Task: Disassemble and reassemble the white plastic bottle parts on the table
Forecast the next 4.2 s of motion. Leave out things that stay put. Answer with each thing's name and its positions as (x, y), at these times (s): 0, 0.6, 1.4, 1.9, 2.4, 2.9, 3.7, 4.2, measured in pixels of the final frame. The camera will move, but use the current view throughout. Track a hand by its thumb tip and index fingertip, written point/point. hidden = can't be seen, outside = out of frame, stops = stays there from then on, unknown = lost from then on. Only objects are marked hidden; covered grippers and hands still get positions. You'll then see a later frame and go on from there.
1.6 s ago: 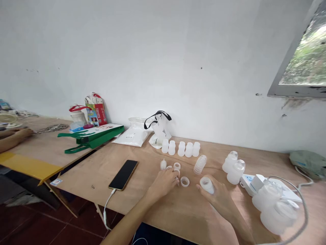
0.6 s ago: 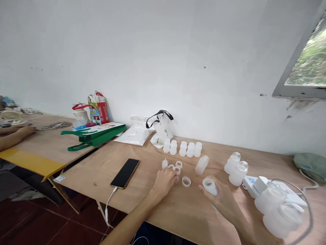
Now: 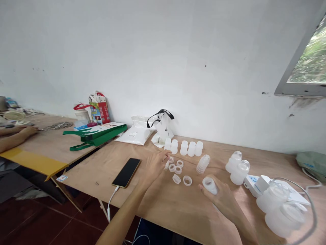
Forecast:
white plastic bottle body: (211, 186) (209, 187) (209, 188) (195, 198) (192, 197) (189, 197) (193, 175) (173, 146)
white screw ring: (208, 182) (205, 183) (206, 183) (190, 194) (188, 195) (185, 191) (177, 180) (177, 180)
left hand: (168, 157)/(171, 154) (165, 157)/(170, 154) (166, 158)/(169, 153) (194, 199)/(201, 193) (195, 201)/(194, 195) (193, 200)/(190, 190) (180, 185)/(183, 178) (181, 189)/(182, 183)
right hand: (201, 185)/(209, 191) (200, 186)/(208, 193) (200, 187)/(207, 193) (190, 201)/(187, 177) unknown

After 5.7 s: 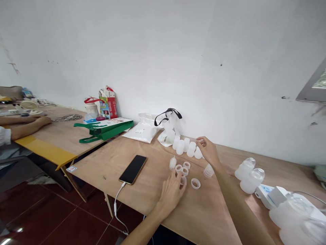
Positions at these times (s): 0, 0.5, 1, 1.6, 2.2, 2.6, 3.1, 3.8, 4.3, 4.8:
white plastic bottle body: (249, 184) (244, 184) (239, 185) (203, 223) (206, 207) (223, 203) (232, 202) (208, 204) (205, 206) (203, 204)
stack of clear bottle caps: (209, 171) (209, 171) (209, 171) (209, 171) (209, 171) (215, 167) (210, 167) stops
clear bottle cap: (259, 174) (253, 174) (248, 174) (195, 197) (161, 144) (218, 156) (212, 157) stops
white screw ring: hidden (172, 173) (180, 176) stops
white screw ring: (256, 178) (251, 178) (246, 178) (199, 205) (206, 196) (229, 189) (239, 188) (209, 198) (203, 201) (202, 198)
clear bottle nipple: hidden hidden hidden hidden (200, 191) (220, 183) (229, 180) (202, 192) (198, 195) (197, 193)
left hand: (184, 184)/(183, 178) (177, 176)/(171, 169) (183, 180)/(181, 176) (204, 207)/(199, 196) (169, 143)/(164, 147) (221, 162)/(218, 156) (215, 162)/(211, 156) (207, 205)/(204, 190) (204, 196)/(203, 196) (197, 191)/(200, 197)

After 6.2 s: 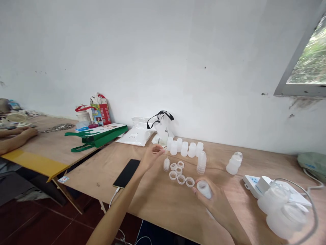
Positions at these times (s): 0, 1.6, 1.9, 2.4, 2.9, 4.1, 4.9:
white plastic bottle body: (206, 195) (192, 201) (195, 201) (194, 198) (190, 196) (187, 145) (187, 144)
white screw ring: (203, 186) (188, 194) (192, 193) (190, 191) (183, 188) (179, 181) (179, 181)
clear bottle nipple: (164, 150) (167, 159) stops
left hand: (166, 151)/(163, 151) (192, 190)/(184, 196) (197, 202)/(196, 192) (191, 185)/(188, 195) (187, 182)/(182, 192) (179, 187)/(181, 178) (179, 186)/(181, 177)
right hand: (195, 188)/(197, 189) (187, 197)/(187, 175) (191, 196)/(190, 174) (192, 196)/(189, 173) (190, 195)/(185, 181) (178, 147)/(180, 144) (180, 146)/(183, 142)

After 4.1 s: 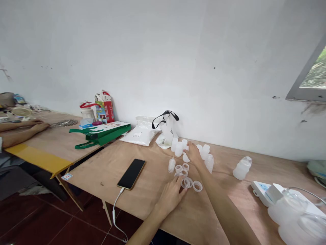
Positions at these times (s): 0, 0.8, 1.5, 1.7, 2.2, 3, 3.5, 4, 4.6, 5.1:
white plastic bottle body: (240, 171) (240, 171) (240, 171) (240, 171) (237, 172) (205, 214) (205, 204) (236, 197) (230, 195) (229, 195)
clear bottle cap: (247, 162) (247, 162) (247, 162) (246, 161) (242, 160) (193, 198) (156, 163) (201, 159) (211, 157) (215, 159)
white screw ring: (245, 165) (245, 165) (245, 165) (244, 164) (240, 163) (199, 203) (201, 196) (232, 187) (226, 186) (225, 187)
clear bottle nipple: hidden hidden hidden hidden hidden hidden (199, 191) (229, 181) (222, 181) (221, 181)
left hand: (185, 190)/(187, 181) (185, 190)/(187, 180) (183, 188)/(183, 178) (183, 187)/(182, 183) (184, 185)/(183, 187) (200, 203)/(197, 196) (160, 157)/(156, 164) (204, 163)/(203, 157) (214, 161)/(217, 150) (216, 168)/(215, 156)
right hand: (183, 149)/(185, 145) (186, 147)/(188, 144) (208, 142)/(208, 139) (232, 150)/(237, 144) (233, 159)/(240, 160) (193, 212)/(186, 204) (198, 199)/(197, 197) (220, 186)/(228, 197) (215, 187)/(219, 193) (215, 187)/(221, 195)

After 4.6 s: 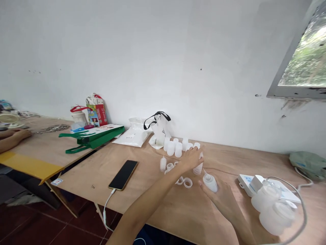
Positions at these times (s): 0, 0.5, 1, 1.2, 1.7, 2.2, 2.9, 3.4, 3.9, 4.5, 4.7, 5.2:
white plastic bottle body: (212, 188) (212, 188) (207, 189) (199, 202) (191, 213) (189, 203) (190, 202) (193, 208) (198, 197) stops
white screw ring: (209, 180) (208, 181) (203, 181) (192, 189) (185, 195) (185, 196) (186, 196) (188, 199) (194, 190) stops
clear bottle nipple: (207, 176) (206, 176) (201, 177) (189, 185) (184, 191) (183, 192) (182, 193) (176, 186) (162, 152) (164, 158) (163, 157) (164, 160)
left hand: (202, 158)/(205, 147) (204, 164)/(203, 153) (191, 162)/(195, 160) (193, 192)/(196, 185) (190, 198)/(193, 192) (190, 195)/(180, 196) (181, 195)/(179, 199) (173, 184)/(174, 194) (165, 151)/(157, 156) (167, 155)/(159, 156) (165, 154)/(158, 156) (167, 156)/(158, 159)
right hand: (201, 182)/(205, 187) (200, 182)/(206, 189) (195, 184)/(196, 184) (186, 196)/(182, 190) (177, 204)/(181, 203) (183, 197)/(182, 188) (188, 199)/(186, 197) (177, 211)/(181, 208) (186, 197)/(194, 199) (188, 198)/(195, 199) stops

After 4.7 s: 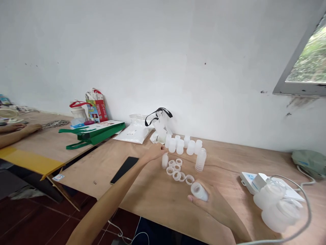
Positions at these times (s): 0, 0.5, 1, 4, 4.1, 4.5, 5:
white plastic bottle body: (201, 193) (202, 194) (194, 195) hidden (198, 143) stops
white screw ring: (196, 189) (196, 189) (189, 190) (177, 174) stops
left hand: (167, 151)/(160, 153) (169, 153)/(161, 156) (196, 195)/(197, 188) (182, 184)/(182, 176) (182, 185)/(182, 178) (181, 186)/(182, 179) (181, 189)/(184, 181)
right hand: (191, 195)/(197, 197) (191, 196)/(198, 197) (187, 197)/(186, 179) unknown

